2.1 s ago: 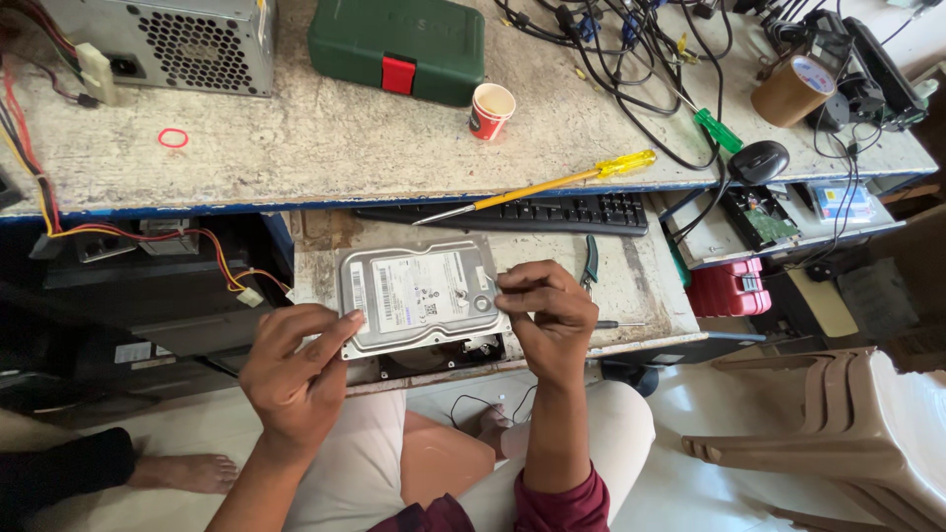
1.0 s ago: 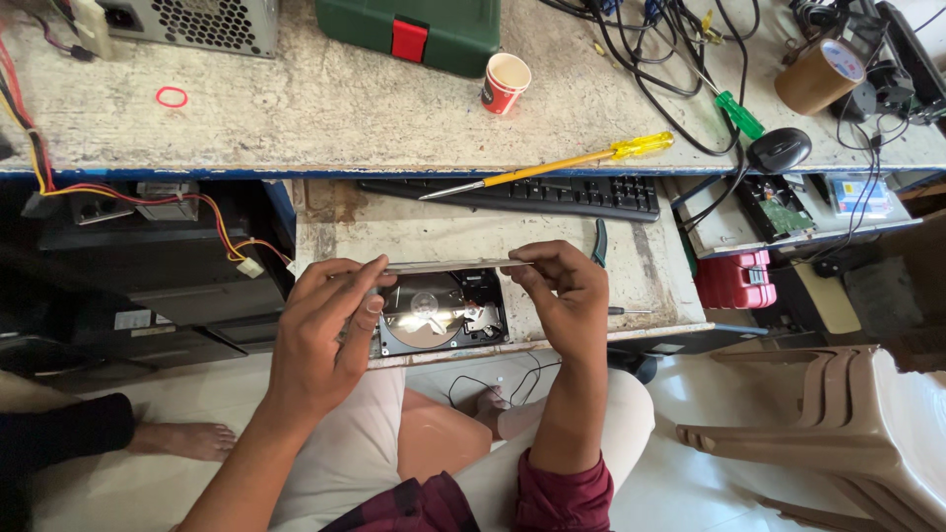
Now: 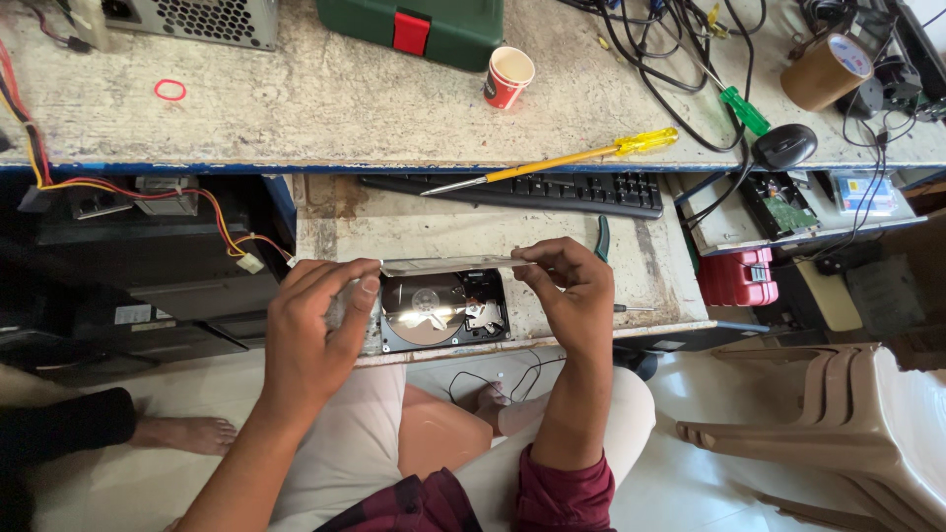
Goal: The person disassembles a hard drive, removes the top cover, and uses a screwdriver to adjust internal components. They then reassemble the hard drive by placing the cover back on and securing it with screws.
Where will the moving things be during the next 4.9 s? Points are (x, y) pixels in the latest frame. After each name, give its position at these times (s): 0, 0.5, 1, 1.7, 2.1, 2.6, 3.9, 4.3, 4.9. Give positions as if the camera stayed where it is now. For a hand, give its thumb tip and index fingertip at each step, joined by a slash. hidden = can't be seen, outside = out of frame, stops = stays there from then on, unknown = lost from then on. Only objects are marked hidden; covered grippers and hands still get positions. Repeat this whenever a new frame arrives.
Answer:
silver hard drive cover with label: (451, 265) (450, 254) (450, 255) (450, 256) (451, 258) (448, 272) (442, 310) stops
left hand: (376, 281)/(373, 266) (370, 276)/(374, 263) (372, 280)/(376, 259) (374, 281)/(376, 262) (374, 283)/(375, 264) (394, 303)/(376, 273) (376, 285)/(377, 283) stops
right hand: (523, 267)/(528, 255) (522, 256)/(528, 246) (523, 256)/(528, 247) (525, 259)/(527, 247) (524, 260)/(526, 248) (527, 279)/(522, 262) (520, 322)/(509, 299) (482, 361)/(480, 278) (451, 362)/(444, 270)

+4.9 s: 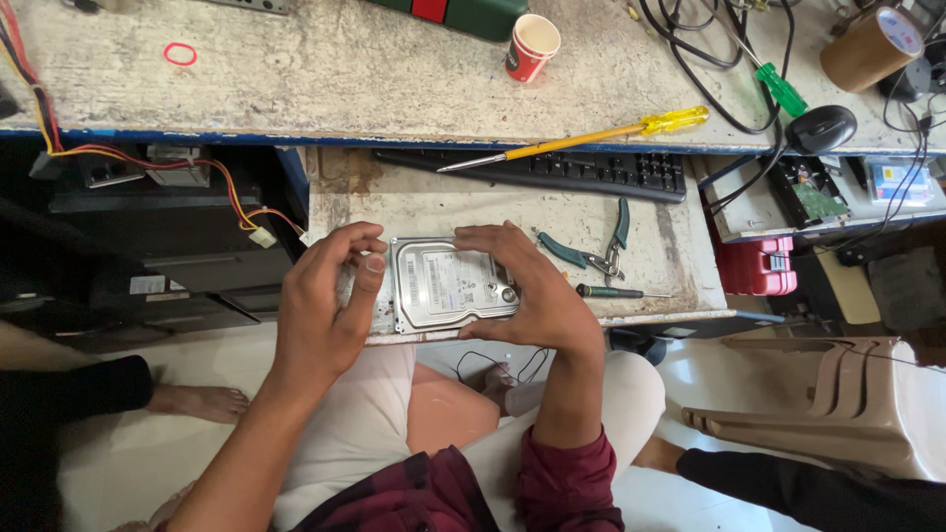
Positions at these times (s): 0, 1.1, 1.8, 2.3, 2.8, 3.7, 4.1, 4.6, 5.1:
small black and green screwdriver: (618, 293) (618, 293) (618, 293) (618, 293) (618, 293) (646, 283) (658, 258) (624, 240) (687, 254)
left hand: (382, 257)/(375, 228) (384, 255)/(379, 233) (385, 256)/(382, 241) (392, 265)/(389, 240) (393, 269)/(388, 242) (406, 274)/(395, 246) stops
right hand: (462, 339)/(458, 245) (459, 337)/(461, 245) (462, 338)/(461, 245) (461, 341)/(462, 244) (469, 338)/(469, 251) (616, 285)/(624, 265) (661, 261)/(720, 219) (628, 241)/(664, 207) (656, 256)/(689, 213)

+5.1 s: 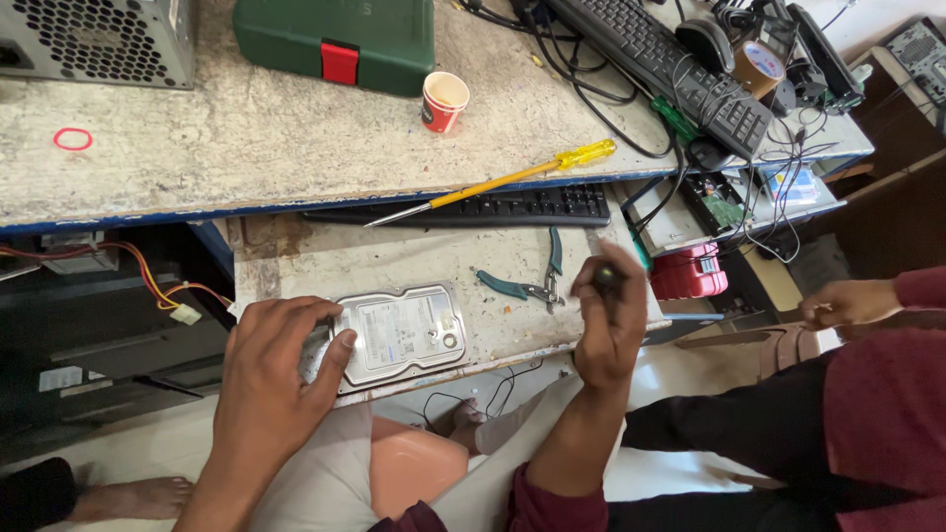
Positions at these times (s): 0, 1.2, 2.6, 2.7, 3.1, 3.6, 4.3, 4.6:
small black and green screwdriver: (603, 281) (504, 311) (453, 328) (453, 327) (485, 298) (511, 309) (495, 298) (494, 298)
left hand: (349, 337)/(332, 314) (350, 338)/(334, 312) (388, 393)/(367, 315) stops
right hand: (583, 283)/(603, 241) (500, 319)/(481, 295) (441, 343)/(423, 320) (442, 342)/(424, 315) (471, 307)/(458, 264) (525, 295)/(546, 258) (516, 278)/(534, 245) (514, 278)/(532, 246)

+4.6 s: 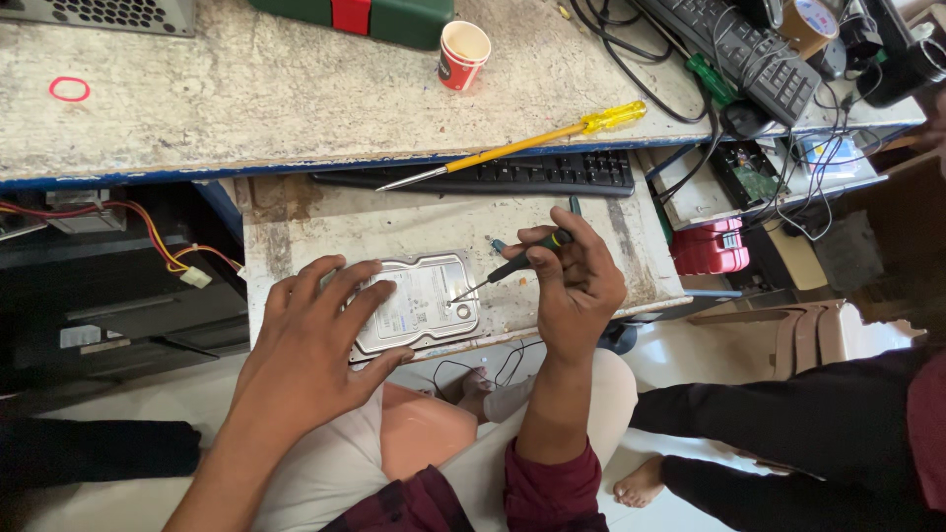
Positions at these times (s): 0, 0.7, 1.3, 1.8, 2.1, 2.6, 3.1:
small black and green screwdriver: (511, 266) (502, 273) (488, 278) stops
right hand: (534, 246)/(554, 212) (517, 258)/(542, 223) (460, 279)/(495, 246) (474, 275)/(496, 233) (473, 278)/(496, 245) (490, 277)/(498, 238) (472, 279)/(493, 241)

